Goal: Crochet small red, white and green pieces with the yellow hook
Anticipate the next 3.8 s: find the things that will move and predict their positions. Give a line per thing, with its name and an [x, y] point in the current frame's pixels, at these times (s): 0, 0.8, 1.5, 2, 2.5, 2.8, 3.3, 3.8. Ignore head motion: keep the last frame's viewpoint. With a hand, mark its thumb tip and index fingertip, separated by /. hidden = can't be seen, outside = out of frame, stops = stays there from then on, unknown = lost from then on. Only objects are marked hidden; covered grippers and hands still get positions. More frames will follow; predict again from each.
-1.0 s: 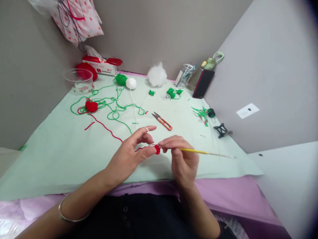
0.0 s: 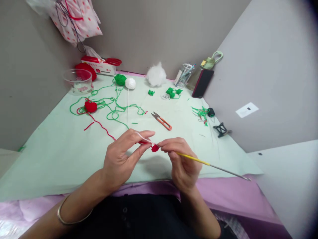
yellow crochet hook: [196, 160] [194, 171] [189, 153] [189, 141] [187, 144] [183, 149] [183, 139] [195, 158]
red and white crochet piece: [155, 147] [156, 145] [157, 148] [148, 150] [155, 151] [153, 148] [156, 150] [152, 149]
left hand: [149, 144]/[156, 136] [161, 146]/[154, 131] [158, 146]/[159, 131] [157, 144]/[160, 132] [160, 148]/[160, 129] [159, 149]/[156, 127] [158, 149]/[158, 132] [156, 147]/[156, 131]
right hand: [170, 150]/[160, 150] [166, 152]/[159, 148] [168, 144]/[159, 143] [173, 140]/[165, 141] [169, 143]/[162, 143] [163, 144]/[157, 143] [174, 139]/[167, 142] [170, 152]/[161, 148]

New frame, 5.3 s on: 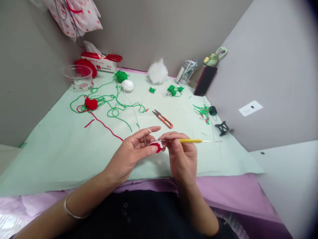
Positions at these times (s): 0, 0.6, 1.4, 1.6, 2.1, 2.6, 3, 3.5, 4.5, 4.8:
yellow crochet hook: [189, 141] [194, 165] [176, 166] [192, 154] [186, 139] [197, 162] [184, 181] [183, 183] [185, 184] [184, 173]
left hand: [161, 146]/[160, 127] [159, 145]/[158, 127] [161, 143]/[160, 129] [159, 141]/[162, 132] [161, 146]/[162, 131] [160, 146]/[159, 131] [154, 133]/[160, 128] [152, 137]/[158, 130] [161, 145]/[159, 129] [160, 143]/[162, 132]
right hand: [172, 139]/[164, 139] [168, 151]/[158, 148] [161, 147]/[153, 144] [170, 145]/[163, 141] [176, 137]/[168, 139] [172, 152]/[161, 148] [162, 154]/[155, 148] [161, 157]/[153, 152] [162, 156]/[158, 148] [167, 152]/[159, 148]

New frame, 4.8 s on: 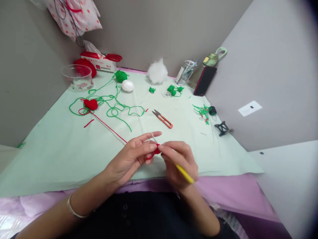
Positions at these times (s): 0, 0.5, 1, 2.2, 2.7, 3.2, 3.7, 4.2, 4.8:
yellow crochet hook: [184, 173] [183, 156] [184, 146] [185, 137] [197, 144] [196, 179] [195, 172] [192, 149] [190, 149]
red and white crochet piece: [157, 149] [158, 148] [158, 146] [158, 143] [156, 144] [154, 142] [156, 142] stops
left hand: [160, 143]/[162, 132] [162, 144]/[161, 128] [161, 144]/[161, 130] [161, 142]/[160, 129] [159, 142]/[159, 129] [159, 141]/[155, 128] [161, 143]/[156, 123] [161, 142]/[160, 126] [161, 143]/[161, 127]
right hand: [167, 152]/[159, 148] [162, 147]/[157, 143] [169, 140]/[163, 139] [175, 135]/[168, 136] [179, 142]/[169, 141] [168, 158]/[162, 150] [165, 154]/[160, 147] [174, 143]/[166, 141] [168, 143]/[162, 139]

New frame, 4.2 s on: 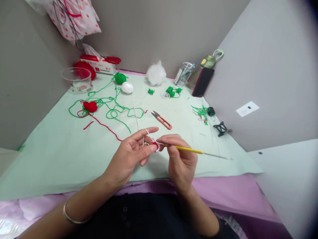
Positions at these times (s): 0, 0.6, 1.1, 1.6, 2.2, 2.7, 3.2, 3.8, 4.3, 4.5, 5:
yellow crochet hook: [190, 150] [188, 150] [185, 140] [186, 139] [185, 126] [162, 122] [162, 131] [163, 132] [162, 133] [160, 130] [155, 128]
red and white crochet piece: [156, 146] [155, 145] [154, 144] [155, 145] [154, 133] [144, 119] [144, 124] [146, 125] [146, 125] [145, 124] [139, 120]
orange thread snips: [162, 120] [162, 120] [162, 120] [162, 120] [162, 120] hidden hidden hidden hidden hidden [156, 113]
left hand: [160, 143]/[159, 127] [160, 145]/[160, 129] [158, 141]/[159, 128] [160, 142]/[160, 125] [159, 126]/[153, 129] [149, 114]/[145, 114] [148, 121]/[143, 122] [149, 123]/[145, 124] [149, 124]/[145, 125] [148, 123]/[142, 123] [141, 119]/[134, 119]
right hand: [172, 144]/[164, 142] [166, 144]/[160, 140] [172, 137]/[166, 137] [172, 137]/[165, 137] [165, 125]/[159, 125] [149, 119]/[147, 115] [147, 120]/[144, 123] [149, 119]/[148, 120] [148, 119]/[148, 121] [150, 113]/[150, 118] [159, 113]/[153, 114]

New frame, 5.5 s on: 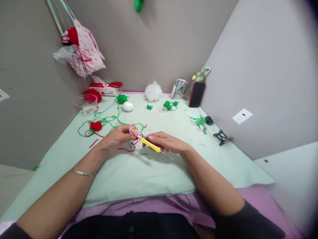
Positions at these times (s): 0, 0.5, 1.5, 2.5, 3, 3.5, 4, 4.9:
yellow crochet hook: [152, 145] [154, 149] [151, 155] [154, 139] [166, 152] [163, 151] [171, 155] [163, 182]
red and white crochet piece: [136, 140] [138, 142] [139, 144] [138, 137] [144, 150] [145, 153] [145, 152] [143, 155]
orange thread snips: [148, 139] [145, 140] [144, 142] [150, 135] [154, 131] stops
left hand: [139, 137]/[134, 137] [141, 140]/[137, 140] [141, 141]/[137, 139] [139, 131]/[135, 131] [147, 148]/[146, 134] [145, 149]/[149, 139] [146, 149]/[146, 136] [146, 153]/[144, 137]
right hand: [146, 136]/[149, 149] [144, 139]/[152, 148] [145, 141]/[152, 150] [146, 140]/[142, 124] [149, 147]/[143, 143] [147, 149]/[150, 147] [154, 150]/[149, 148] [149, 164]/[139, 156]

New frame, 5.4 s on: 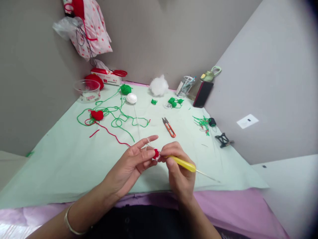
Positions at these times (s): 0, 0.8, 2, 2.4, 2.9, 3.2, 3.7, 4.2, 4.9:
yellow crochet hook: [184, 164] [180, 177] [185, 147] [191, 148] [172, 184] [187, 158] [187, 154] [194, 148] [170, 188]
left hand: [156, 148]/[157, 136] [163, 151]/[161, 135] [159, 149]/[159, 135] [157, 145]/[159, 135] [158, 149]/[157, 136] [161, 149]/[160, 135] [160, 150]/[159, 135] stops
right hand: [165, 157]/[159, 153] [163, 157]/[158, 151] [175, 144]/[170, 145] [178, 146]/[170, 148] [162, 158]/[155, 153] [169, 151]/[161, 148] [173, 150]/[167, 149] [183, 149]/[174, 151] [161, 164]/[153, 157]

